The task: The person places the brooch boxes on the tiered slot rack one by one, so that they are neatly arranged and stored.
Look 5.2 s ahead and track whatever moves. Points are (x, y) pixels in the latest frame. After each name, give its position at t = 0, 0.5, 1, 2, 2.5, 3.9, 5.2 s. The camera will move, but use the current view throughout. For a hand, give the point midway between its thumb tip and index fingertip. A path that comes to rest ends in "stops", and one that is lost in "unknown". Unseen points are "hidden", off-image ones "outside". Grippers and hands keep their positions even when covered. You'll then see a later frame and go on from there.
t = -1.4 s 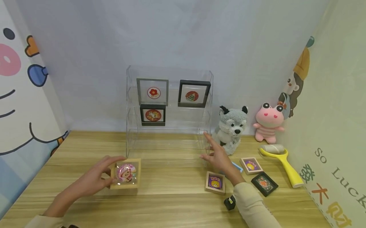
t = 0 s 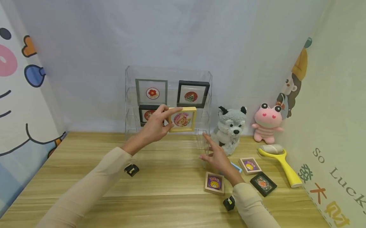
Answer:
yellow brooch box: (182, 120) (188, 111) (191, 112) (193, 117) stops
left hand: (176, 116) (181, 108) (183, 108) (185, 112) (183, 111) (134, 126) (135, 124)
right hand: (198, 142) (198, 142) (198, 142) (198, 142) (198, 143) (198, 143) (206, 157)

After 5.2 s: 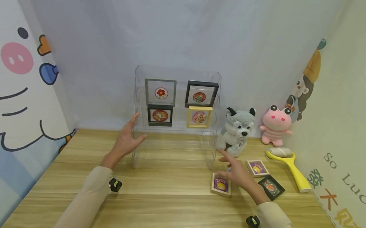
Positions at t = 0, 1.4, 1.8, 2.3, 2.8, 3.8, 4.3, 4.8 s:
beige box with purple brooch: (221, 184) (219, 183) (217, 184) (218, 182) (217, 182) (206, 154) (196, 137) (192, 136)
right hand: (212, 158) (212, 179) (211, 180) (213, 178) (213, 177) (203, 151) (194, 135) (190, 133)

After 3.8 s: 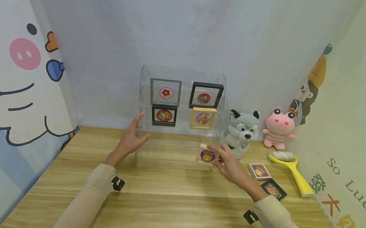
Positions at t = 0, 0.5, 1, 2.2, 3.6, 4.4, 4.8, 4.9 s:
beige box with purple brooch: (208, 155) (199, 138) (195, 136) (197, 140) stops
right hand: (206, 152) (197, 136) (194, 134) (208, 133) (229, 172) stops

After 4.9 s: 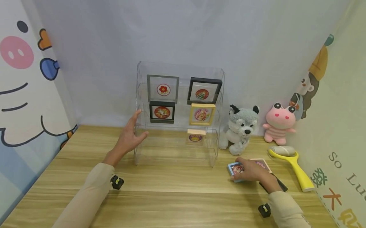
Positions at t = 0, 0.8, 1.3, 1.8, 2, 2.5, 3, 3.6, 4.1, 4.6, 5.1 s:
blue brooch box: (237, 171) (238, 175) (233, 175) (211, 159) (199, 150) (174, 135) (165, 129) (159, 132) (160, 135) stops
right hand: (228, 167) (233, 171) (229, 169) (210, 155) (199, 147) (175, 133) (165, 129) (161, 131) (161, 132) (163, 131) (169, 127)

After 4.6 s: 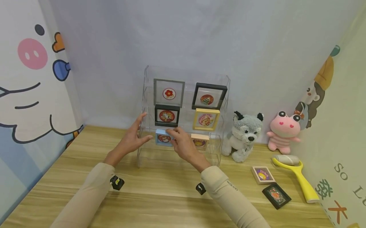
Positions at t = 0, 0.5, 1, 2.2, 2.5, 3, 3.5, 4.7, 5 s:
pale pink box with purple brooch: (263, 175) (263, 175) (263, 175) (263, 175) (261, 173) (259, 171) (257, 168) (255, 166) (257, 164)
right hand: (167, 134) (173, 130) (211, 122) (255, 163) (255, 165) (254, 164) (252, 165) (253, 163) (255, 162)

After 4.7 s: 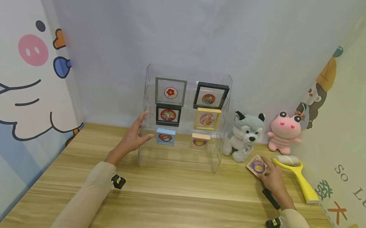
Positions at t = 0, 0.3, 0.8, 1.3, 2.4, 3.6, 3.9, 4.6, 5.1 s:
pale pink box with purple brooch: (258, 167) (259, 165) (256, 159) (238, 155) (182, 155) (164, 156) stops
right hand: (254, 163) (256, 162) (253, 157) (237, 153) (182, 152) (166, 153) (167, 153) (191, 153) (224, 156)

